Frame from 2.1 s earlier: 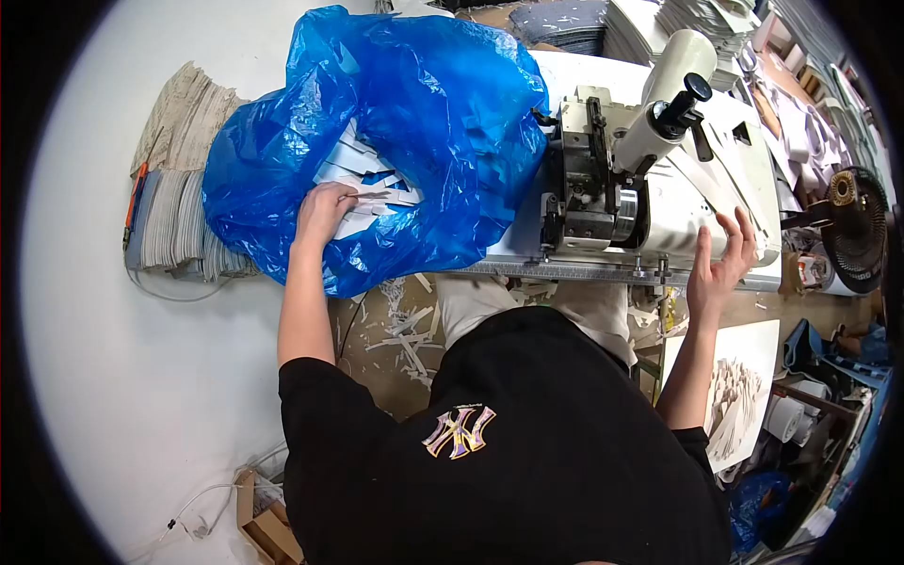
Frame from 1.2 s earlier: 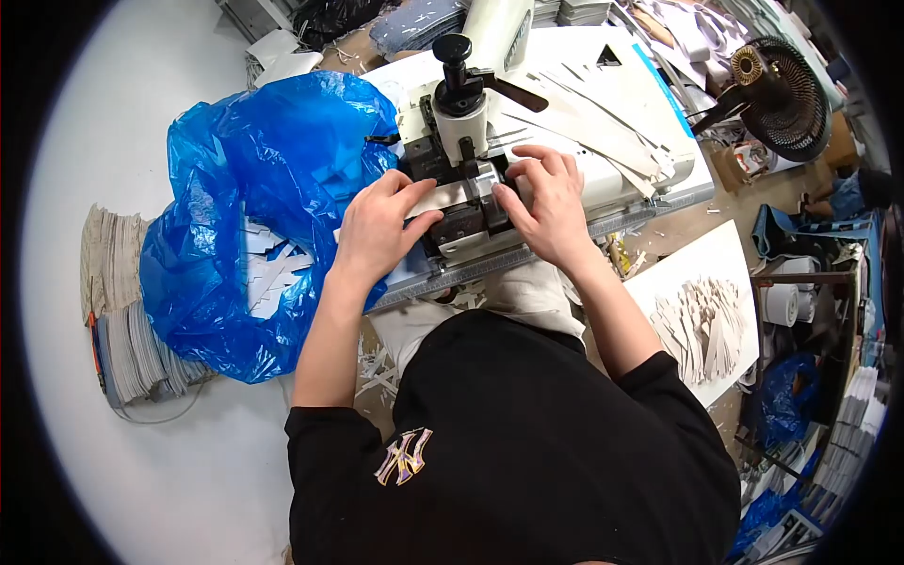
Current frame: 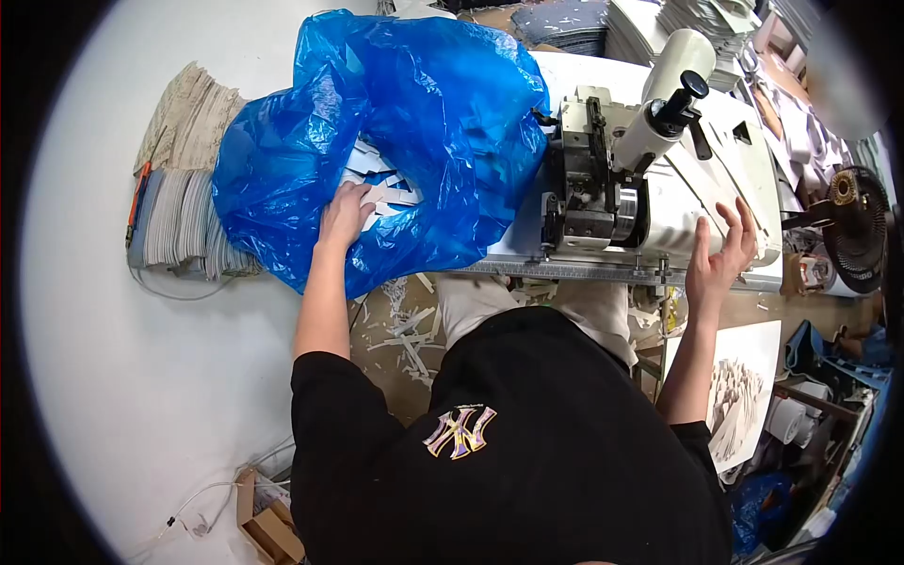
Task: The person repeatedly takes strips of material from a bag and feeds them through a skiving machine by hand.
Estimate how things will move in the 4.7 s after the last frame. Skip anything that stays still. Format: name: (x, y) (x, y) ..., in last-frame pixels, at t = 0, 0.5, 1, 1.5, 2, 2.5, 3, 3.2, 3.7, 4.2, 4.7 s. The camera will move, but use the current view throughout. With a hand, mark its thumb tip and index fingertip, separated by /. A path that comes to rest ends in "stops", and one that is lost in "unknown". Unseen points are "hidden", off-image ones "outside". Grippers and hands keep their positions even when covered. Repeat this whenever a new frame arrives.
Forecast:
cream notched strip: (381, 195) (451, 170) (594, 192) (721, 192) hidden hidden hidden hidden hidden hidden hidden
cream notched strip: hidden hidden hidden hidden hidden (373, 200) (358, 153) (375, 158) (539, 191) (630, 196) (711, 192)
cream notched strip: hidden hidden hidden hidden hidden hidden hidden hidden (413, 175) (413, 175) (398, 159)
left hand: (369, 204)/(369, 185) (466, 178)/(456, 167) (594, 206)/(591, 182) (521, 168)/(516, 156) (369, 205)/(371, 186) (377, 196)/(377, 187) (347, 158)/(347, 157) (366, 158)/(363, 157) (553, 204)/(541, 178) (597, 203)/(592, 180) (430, 148)/(428, 138)
right hand: (706, 219)/(720, 205) (674, 222)/(685, 206) (643, 201)/(652, 192) (754, 226)/(756, 223) (724, 220)/(746, 209) (701, 219)/(716, 207) (694, 220)/(707, 205) (692, 223)/(704, 208) (662, 216)/(673, 200) (679, 204)/(686, 206) (757, 228)/(760, 234)

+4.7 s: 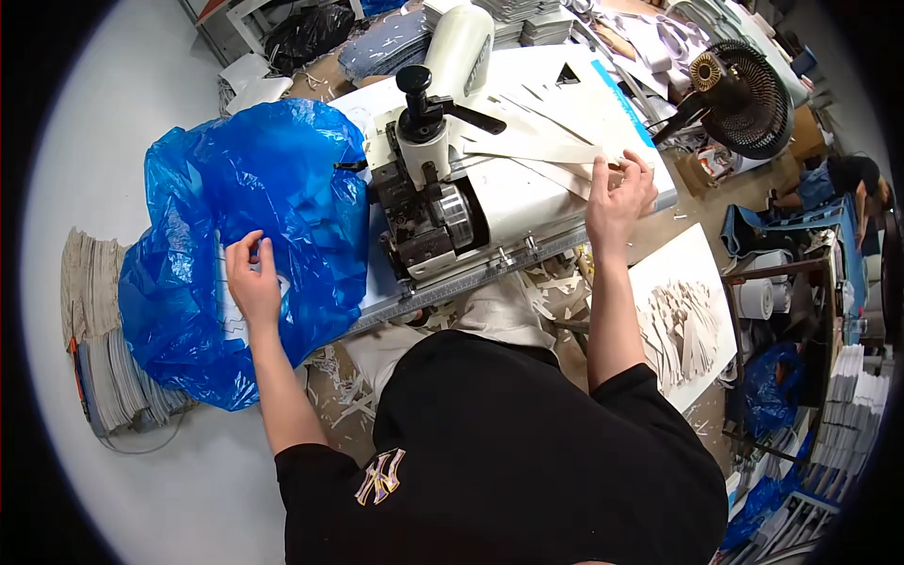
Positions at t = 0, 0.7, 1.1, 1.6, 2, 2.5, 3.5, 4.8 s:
cream notched strip: (244, 265) (235, 250) (353, 243) (414, 219) (535, 151) (529, 149) hidden hidden
cream notched strip: hidden hidden hidden hidden hidden hidden (234, 259) (404, 316)
left hand: (266, 242)/(262, 233) (241, 270)/(237, 257) (363, 256)/(352, 218) (412, 236)/(400, 207) (389, 226)/(380, 205) (246, 290)/(243, 276) (242, 263)/(237, 253) (375, 242)/(436, 243)
right hand: (608, 161)/(616, 165) (524, 183)/(534, 150) (501, 193)/(514, 161) (467, 206)/(472, 187) (577, 153)/(585, 150) (554, 172)/(574, 155) (503, 199)/(512, 180) (459, 377)/(455, 364)

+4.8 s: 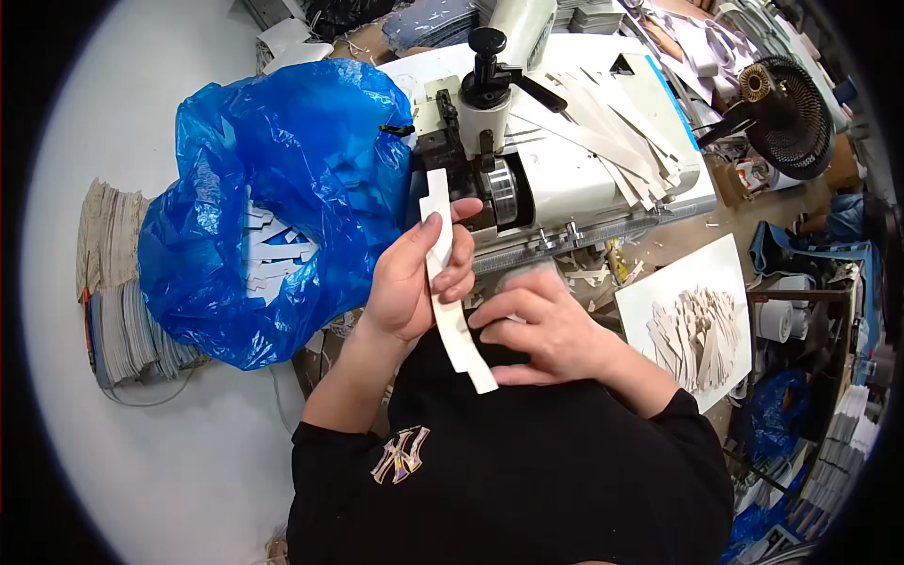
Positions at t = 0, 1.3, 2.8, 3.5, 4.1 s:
cream notched strip: (444, 287) (585, 134) hidden hidden hidden
cream notched strip: hidden hidden (422, 198) (547, 158) hidden
left hand: (422, 207)/(484, 216) (452, 204)/(441, 178) (430, 212)/(423, 179) (458, 202)/(454, 177) (272, 256)/(269, 240)
right hand: (493, 356)/(492, 342) (642, 145)/(643, 142) (529, 186)/(536, 163) (607, 154)/(609, 146) (632, 157)/(656, 147)

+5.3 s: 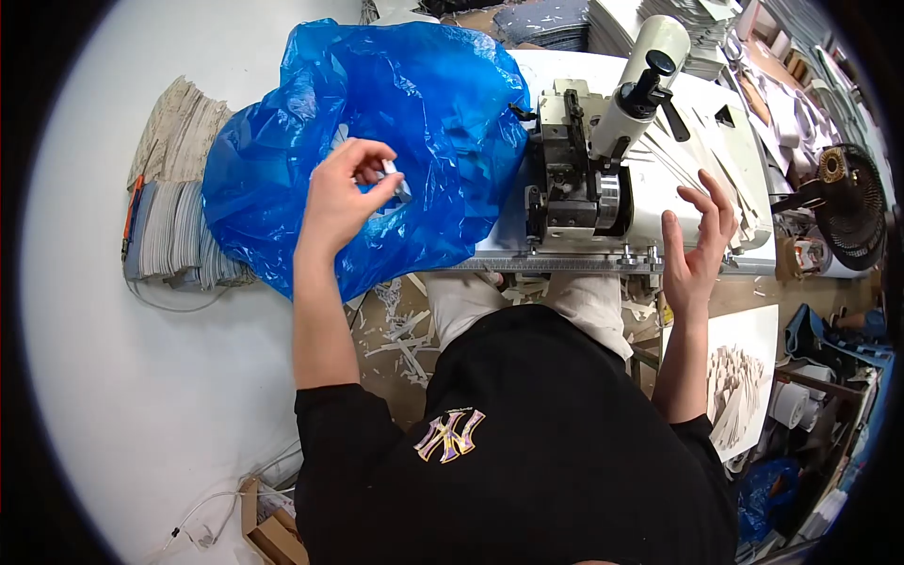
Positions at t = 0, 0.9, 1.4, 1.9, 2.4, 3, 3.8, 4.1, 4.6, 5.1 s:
cream notched strip: (395, 181) (449, 135) (557, 182) (700, 169) hidden hidden hidden hidden hidden hidden
cream notched strip: hidden hidden hidden hidden hidden hidden (563, 182) (666, 180) hidden hidden
left hand: (397, 180)/(387, 157) (447, 154)/(437, 126) (552, 198)/(551, 169) (550, 179)/(549, 158) (336, 177)/(344, 164) (345, 182)/(345, 168) (571, 196)/(568, 170) (568, 192)/(564, 172) (345, 170)/(349, 164) (342, 168)/(349, 148)
right hand: (667, 214)/(679, 193) (654, 222)/(664, 203) (625, 194)/(632, 183) (741, 201)/(742, 197) (703, 203)/(717, 192) (655, 216)/(662, 202) (623, 190)/(633, 182) (696, 185)/(701, 188) (692, 197)/(707, 181) (649, 201)/(665, 175)

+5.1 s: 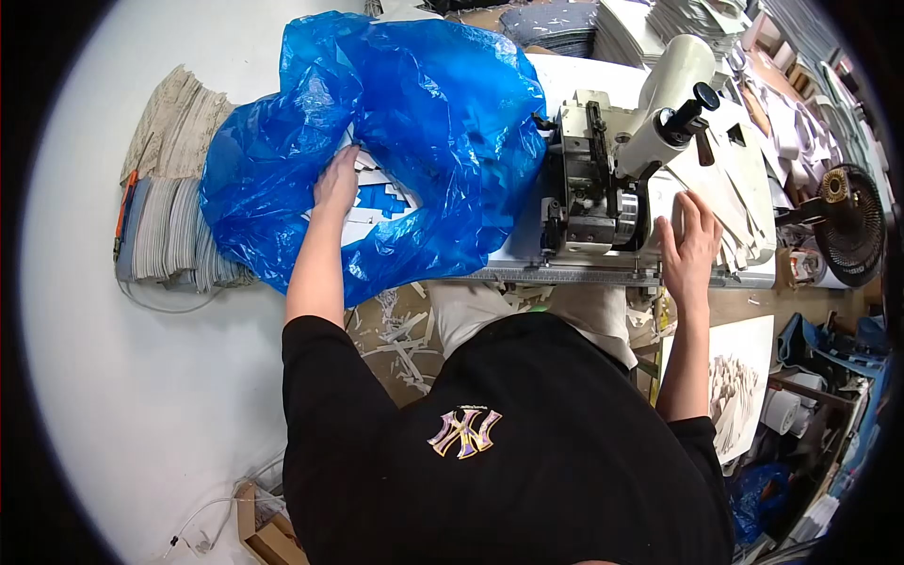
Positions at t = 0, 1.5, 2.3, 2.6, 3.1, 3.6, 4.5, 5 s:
cream notched strip: hidden (532, 198) (692, 198) (698, 195) hidden hidden hidden hidden
cream notched strip: hidden hidden hidden hidden hidden (468, 179) (688, 201) hidden
left hand: (349, 168)/(356, 148) (566, 209)/(564, 185) (574, 200)/(571, 181) (426, 166)/(424, 158) (366, 205)/(364, 183) (483, 187)/(476, 162) (591, 210)/(587, 185) (359, 196)/(367, 183)
right hand: (664, 219)/(681, 194) (659, 221)/(673, 198) (734, 218)/(734, 213) (753, 223)/(764, 227) (685, 218)/(696, 204) (661, 223)/(670, 208) (737, 219)/(736, 218) (750, 230)/(770, 231)

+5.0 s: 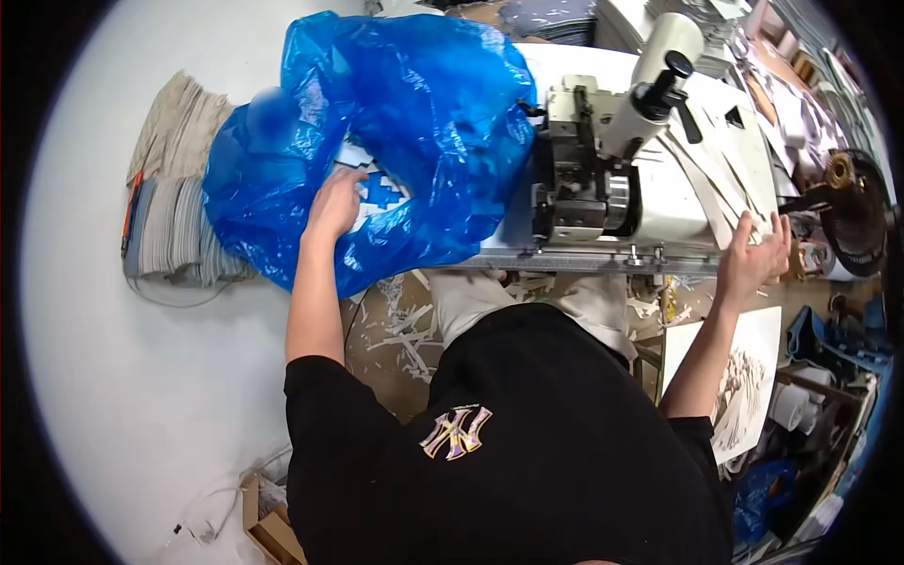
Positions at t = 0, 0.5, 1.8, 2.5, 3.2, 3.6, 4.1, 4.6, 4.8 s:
cream notched strip: hidden hidden (664, 180) (584, 253) (544, 211) (584, 228) (596, 272) (733, 164) (725, 188)
left hand: (354, 189)/(362, 176) (344, 189)/(352, 174) (582, 198)/(579, 174) (576, 229)/(598, 248) (549, 230)/(529, 205) (587, 243)/(566, 221) (580, 259)/(593, 285) (458, 207)/(466, 205) (390, 192)/(396, 191)
right hand: (749, 213)/(771, 214) (683, 203)/(698, 187) (704, 193)/(707, 187) (573, 316)/(574, 306) (627, 278)/(633, 261) (652, 274)/(658, 260) (647, 246)/(647, 239) (747, 186)/(750, 177) (742, 222)/(740, 212)

